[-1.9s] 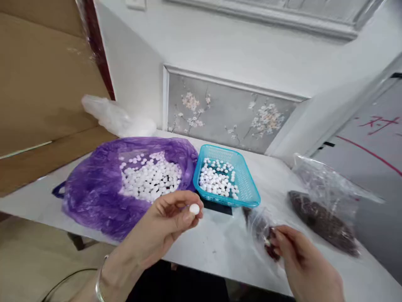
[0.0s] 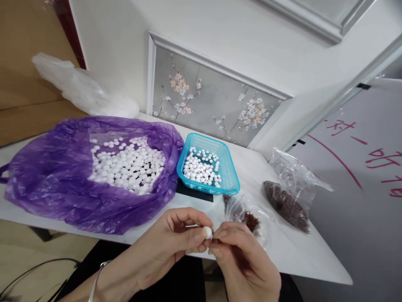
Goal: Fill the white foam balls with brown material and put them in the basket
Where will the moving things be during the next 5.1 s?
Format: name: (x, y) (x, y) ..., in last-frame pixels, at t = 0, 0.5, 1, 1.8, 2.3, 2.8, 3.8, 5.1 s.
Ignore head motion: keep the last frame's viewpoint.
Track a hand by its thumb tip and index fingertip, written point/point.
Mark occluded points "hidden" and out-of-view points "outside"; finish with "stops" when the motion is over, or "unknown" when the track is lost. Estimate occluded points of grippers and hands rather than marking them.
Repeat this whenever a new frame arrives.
white foam ball: (207, 232) (200, 224) (200, 226) (200, 227) (199, 232) (198, 224) (184, 202) hidden
left hand: (209, 234)/(210, 229) (203, 225)/(202, 222) (203, 229)/(204, 224) (206, 230)/(204, 226) (203, 236)/(204, 233) (201, 226)/(203, 224) (187, 205)/(183, 197) (144, 177)/(151, 181)
right hand: (213, 241)/(218, 243) (220, 242)/(217, 241) (211, 237)/(207, 240) (210, 235)/(219, 225) (207, 232)/(211, 227) (204, 226)/(208, 213) (198, 225)/(191, 220) (269, 232)/(266, 221)

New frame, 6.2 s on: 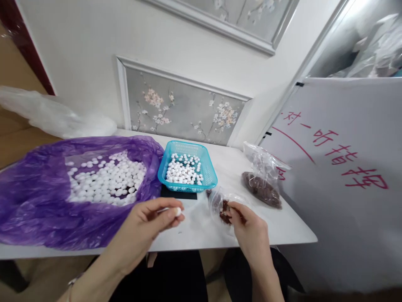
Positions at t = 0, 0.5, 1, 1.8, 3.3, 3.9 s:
white foam ball: (178, 211) (211, 217) (210, 227) hidden (195, 231) (195, 234)
left hand: (179, 210)/(180, 207) (213, 214)/(215, 213) (213, 223)/(213, 225) (204, 236)/(211, 246) (196, 227)/(200, 229) (196, 236)/(199, 234)
right hand: (233, 209)/(227, 205) (235, 210)/(232, 214) (225, 223)/(222, 230) (212, 229)/(206, 237) (205, 231)/(205, 234) (202, 231)/(201, 236)

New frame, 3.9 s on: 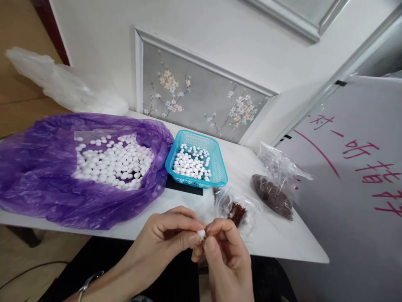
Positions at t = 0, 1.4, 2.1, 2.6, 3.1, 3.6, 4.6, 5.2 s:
white foam ball: (201, 235) (192, 217) hidden hidden hidden hidden hidden hidden
white foam ball: hidden hidden hidden hidden hidden (197, 199) (224, 210) (227, 214)
left hand: (203, 238)/(206, 237) (197, 220)/(194, 215) (164, 157)/(173, 157) (132, 182)/(141, 187) (135, 173)/(137, 173) (200, 199)/(199, 199) (230, 213)/(229, 210) (233, 216)/(232, 214)
right hand: (210, 234)/(208, 238) (236, 227)/(229, 220) (223, 216)/(219, 223) (225, 210)/(218, 212) (227, 211)/(218, 218) (226, 212)/(218, 219) (237, 212)/(231, 207) (238, 222)/(241, 223)

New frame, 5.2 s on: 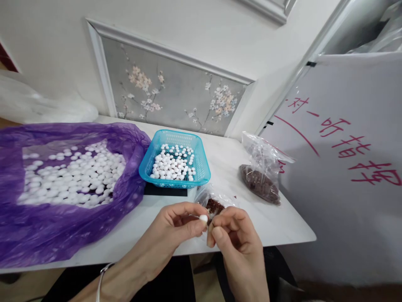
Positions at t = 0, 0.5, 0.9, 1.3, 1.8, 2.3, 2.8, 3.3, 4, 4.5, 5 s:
white foam ball: (203, 219) (201, 227) (199, 233) (195, 236) (195, 241) (196, 243) (199, 244) (198, 242) (189, 230) (175, 213) hidden
left hand: (209, 221)/(210, 218) (202, 228)/(209, 227) (200, 234)/(207, 233) (198, 235)/(200, 237) (196, 239)/(199, 242) (198, 241)/(201, 243) (200, 242)/(206, 242) (198, 242)/(204, 241) (192, 228)/(196, 239) (181, 211)/(180, 207) (113, 166)/(126, 167)
right hand: (217, 226)/(219, 226) (206, 232)/(212, 235) (201, 237)/(206, 241) (197, 239)/(204, 242) (197, 240)/(205, 241) (198, 240)/(206, 239) (203, 245)/(208, 242) (198, 244)/(206, 239) (192, 245)/(199, 230) (203, 235)/(203, 231) unknown

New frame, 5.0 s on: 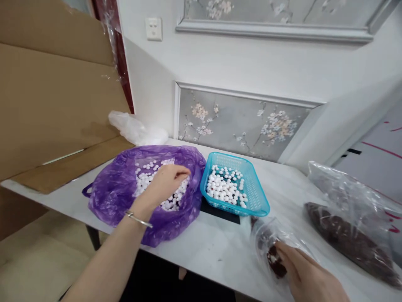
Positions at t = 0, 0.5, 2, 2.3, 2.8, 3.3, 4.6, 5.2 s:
white foam ball: hidden hidden (277, 260) (267, 256) hidden hidden (262, 253) (260, 255)
left hand: (191, 176)/(196, 178) (180, 189)/(186, 187) (282, 256)/(287, 259) (276, 262)/(281, 264) (270, 255)/(273, 272) (262, 244)/(260, 253) (265, 252)/(260, 249) (263, 255)/(261, 252)

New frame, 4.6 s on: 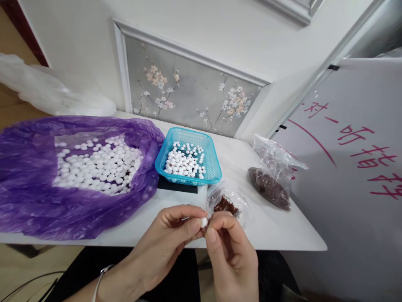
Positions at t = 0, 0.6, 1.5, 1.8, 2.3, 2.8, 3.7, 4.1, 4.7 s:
white foam ball: (204, 222) (203, 224) (190, 207) (182, 196) hidden hidden hidden hidden hidden
left hand: (206, 221)/(204, 218) (204, 224)/(203, 222) (192, 203)/(192, 201) (185, 198)/(184, 192) (187, 151)/(190, 151) (108, 175)/(119, 178) (122, 178)/(127, 181) (122, 178)/(126, 183) (129, 170)/(126, 165)
right hand: (214, 228)/(209, 235) (213, 227)/(210, 234) (230, 216)/(213, 208) (235, 217)/(215, 211) (230, 219)/(212, 212) (190, 231)/(187, 224) (227, 214)/(218, 208) (217, 207)/(209, 210) (222, 202)/(215, 205)

